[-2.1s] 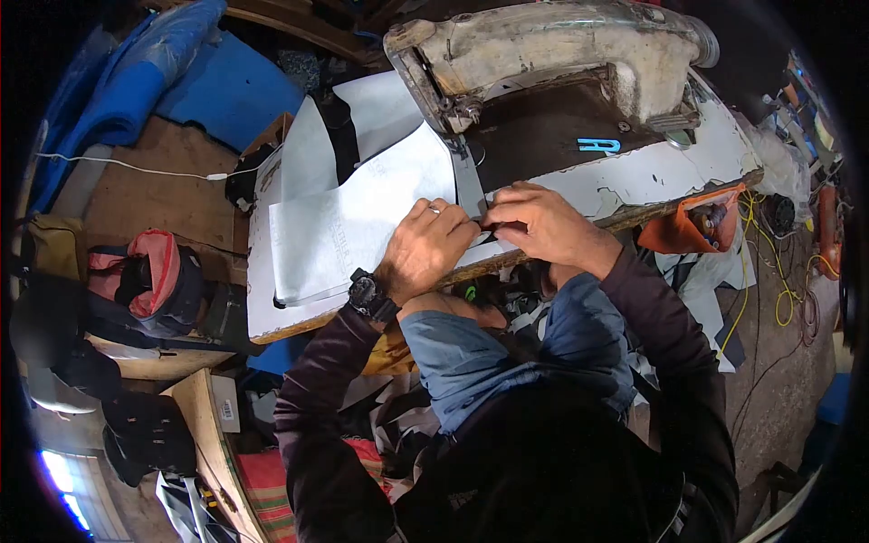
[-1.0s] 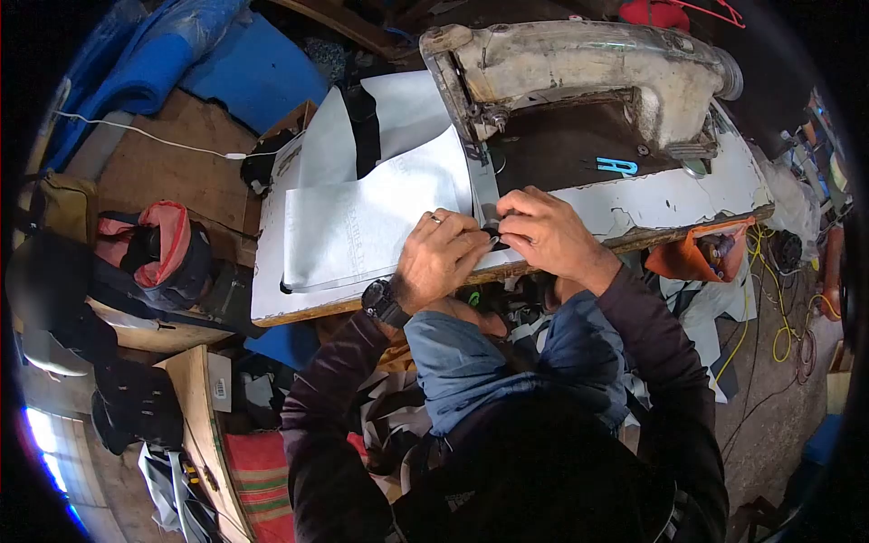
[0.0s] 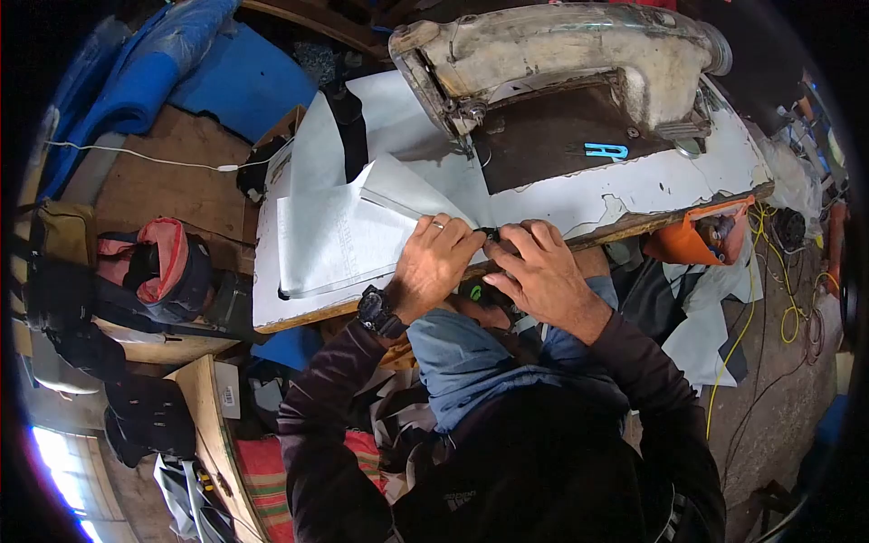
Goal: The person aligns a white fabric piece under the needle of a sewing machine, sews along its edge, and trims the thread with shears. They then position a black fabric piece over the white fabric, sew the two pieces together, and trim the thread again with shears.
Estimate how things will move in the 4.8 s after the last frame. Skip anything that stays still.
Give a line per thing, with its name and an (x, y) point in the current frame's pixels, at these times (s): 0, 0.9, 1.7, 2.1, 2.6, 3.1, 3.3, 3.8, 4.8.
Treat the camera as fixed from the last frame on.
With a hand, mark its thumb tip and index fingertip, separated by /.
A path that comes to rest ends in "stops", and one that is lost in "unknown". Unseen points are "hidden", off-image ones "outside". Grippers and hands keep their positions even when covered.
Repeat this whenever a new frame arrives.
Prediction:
white fabric piece with black strip: (380, 187) (375, 183) (372, 182) (371, 182) (370, 181) (372, 181) (372, 181) (368, 181) (367, 173)
left hand: (467, 253)/(479, 237) (470, 248)/(481, 235) (460, 235)/(474, 225) (459, 242)/(474, 232) (459, 231)/(472, 216) (453, 255)/(466, 239) (455, 258)/(474, 235) (464, 264)/(478, 237) (459, 252)/(474, 234)
right hand: (493, 279)/(494, 248) (513, 261)/(502, 242) (518, 254)/(504, 240) (514, 245)/(497, 234) (507, 244)/(498, 237) (512, 244)/(497, 234) (513, 244)/(498, 234) (509, 249)/(489, 233) (510, 257)/(495, 238)

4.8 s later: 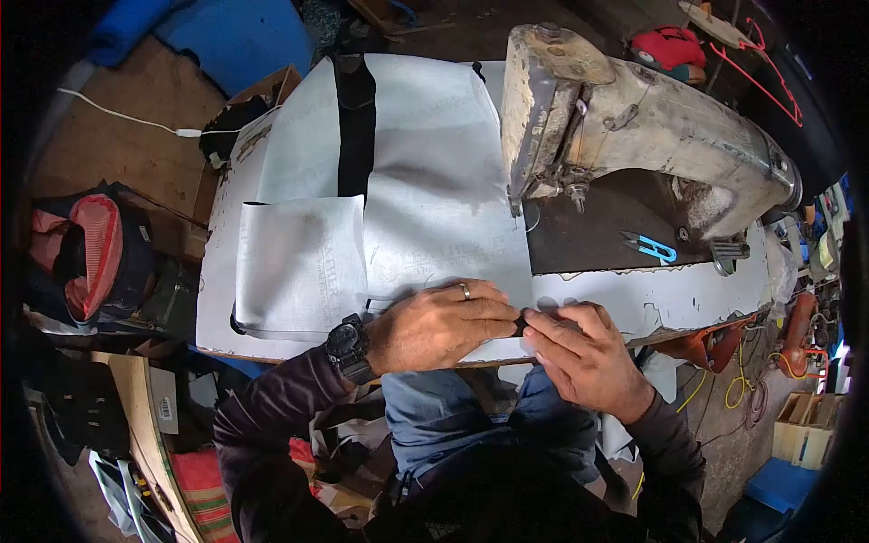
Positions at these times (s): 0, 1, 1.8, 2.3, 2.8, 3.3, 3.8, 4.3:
white fabric piece with black strip: (380, 201) (382, 171) (378, 158) (378, 160) (368, 172) (329, 188) (340, 162) (345, 166)
left hand: (484, 340)/(509, 326) (478, 268)/(510, 260) (475, 235)/(506, 229) (476, 234)/(502, 225) (475, 229)/(499, 218) (486, 208)/(503, 206) (486, 213)/(505, 209) (478, 218)/(507, 215)
right hand: (541, 357)/(531, 335) (534, 302)/(532, 271) (527, 281)/(528, 236) (527, 273)/(530, 232) (518, 265)/(528, 227) (470, 276)/(459, 247) (467, 270)/(465, 250) (409, 273)/(416, 257)

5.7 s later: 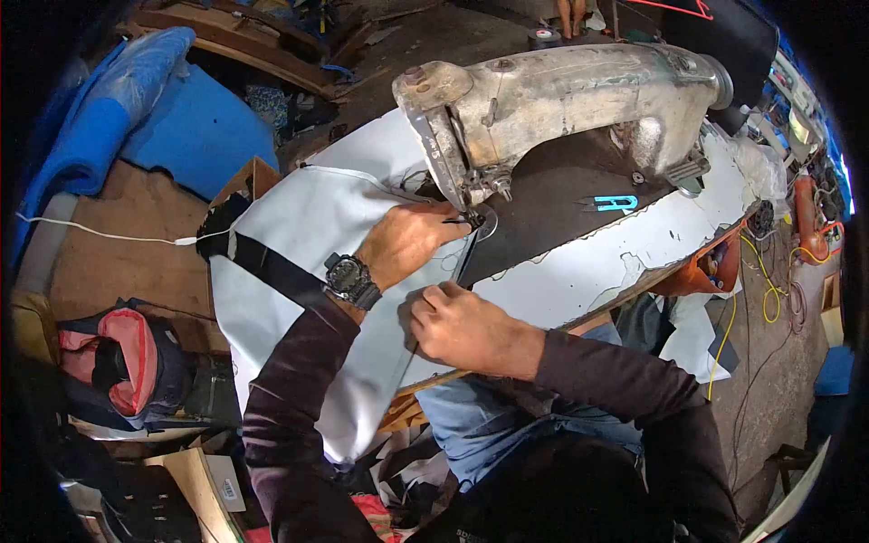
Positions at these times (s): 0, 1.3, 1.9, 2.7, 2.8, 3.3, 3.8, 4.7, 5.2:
white fabric piece with black strip: (339, 292) (386, 331) (396, 341) (396, 335) (395, 333) (398, 341) (395, 340) (396, 330) (396, 322)
left hand: (443, 235)/(466, 226) (444, 246)/(462, 231) (440, 245)/(462, 229) (431, 232)/(452, 225) (419, 228)/(438, 222) (450, 267)/(467, 245) (449, 264)/(466, 242) (442, 244)/(457, 224) (437, 229)/(451, 213)
right hand: (434, 334)/(431, 320) (505, 342)/(494, 322) (519, 330)/(502, 314) (523, 333)/(506, 314) (524, 333)/(506, 314) (525, 332)/(506, 315) (523, 329)/(503, 310) (520, 310)/(501, 291) (516, 290)/(499, 269)

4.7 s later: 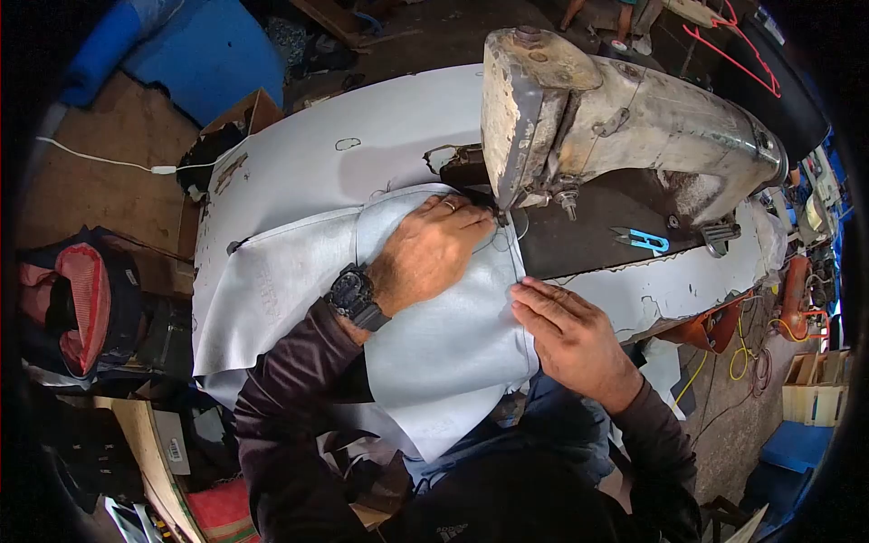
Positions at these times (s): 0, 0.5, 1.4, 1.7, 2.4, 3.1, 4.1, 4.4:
white fabric piece with black strip: (391, 326) (393, 315) (398, 318) (390, 324) (384, 349) (381, 406) (367, 411) (368, 407)
blue thread snips: (644, 240) (644, 240) (644, 240) (644, 240) (644, 240) (644, 240) (427, 338) (419, 317)
left hand: (464, 237)/(487, 219) (461, 218)/(481, 204) (471, 195)/(454, 161) (463, 202)/(443, 165) (438, 242)/(415, 205) (364, 349)/(331, 328) (328, 341)/(317, 332) (325, 339)/(316, 332)
right hand: (534, 331)/(520, 307) (535, 309)/(523, 283) (765, 110)/(749, 124) (787, 122)/(774, 130) (769, 138)/(765, 121) (782, 116)/(784, 125) (434, 347)/(441, 331) (428, 330)/(440, 315)

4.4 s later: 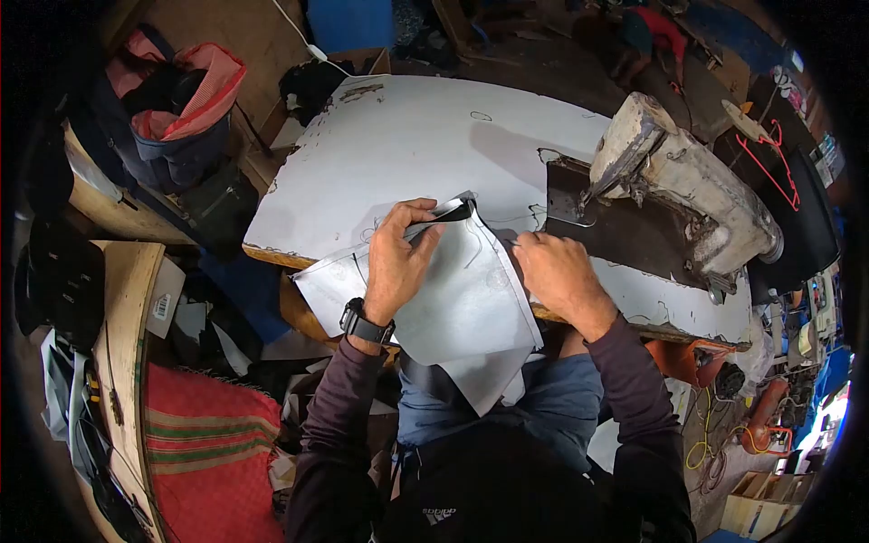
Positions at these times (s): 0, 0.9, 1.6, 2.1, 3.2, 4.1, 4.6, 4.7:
white fabric piece with black strip: (441, 301) (469, 327) (475, 330) (480, 332) (468, 333) (477, 335) (482, 339) (489, 342)
blue thread snips: (516, 242) (520, 282) (525, 280) (523, 283) (543, 273) (526, 277) (555, 294) (548, 291)
left hand: (438, 227)/(430, 220) (495, 276)/(476, 283) (508, 301)/(492, 306) (501, 301)/(485, 308) (484, 268)/(469, 275) (490, 275)/(474, 280) (487, 284)/(469, 287) (492, 286)/(473, 289)
right hand: (517, 254)/(528, 249) (512, 293)/(524, 288) (522, 290)/(534, 287) (522, 291)/(534, 292) (520, 279)/(532, 284) (525, 286)/(537, 285) (545, 298)/(554, 290) (533, 293)/(544, 291)

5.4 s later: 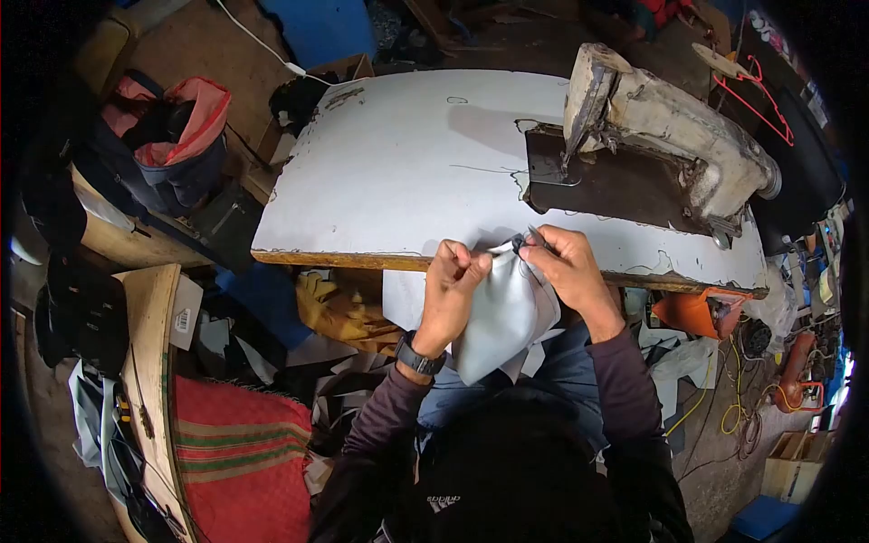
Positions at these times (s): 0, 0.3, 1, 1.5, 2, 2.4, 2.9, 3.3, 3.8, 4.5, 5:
white fabric piece with black strip: (489, 310) (494, 331) (505, 338) (510, 342) (511, 345) (521, 345) (524, 362) (529, 357) (520, 343) (518, 343) (533, 355)
blue thread snips: (542, 243) (553, 278) (571, 314) (577, 319) (583, 332) hidden hidden hidden (590, 336) (578, 338) (571, 342)
left hand: (484, 256)/(469, 257) (523, 278)/(515, 259) (544, 324)/(548, 312) (552, 336)/(553, 316) (554, 335)/(556, 316) (548, 336)/(543, 310) (527, 326)/(549, 312) (554, 331)/(556, 328) (558, 332)/(562, 319) (554, 338)/(560, 327) (555, 343)/(562, 335)
right hand: (522, 251)/(532, 260) (535, 288)/(547, 293) (562, 329)/(576, 337) (572, 328)/(574, 331) (571, 345)/(581, 345) (561, 343)/(560, 323) (559, 344)/(568, 325) (566, 339)/(569, 325) (578, 344)/(580, 340) (567, 350)/(581, 343) (566, 353)/(576, 346)

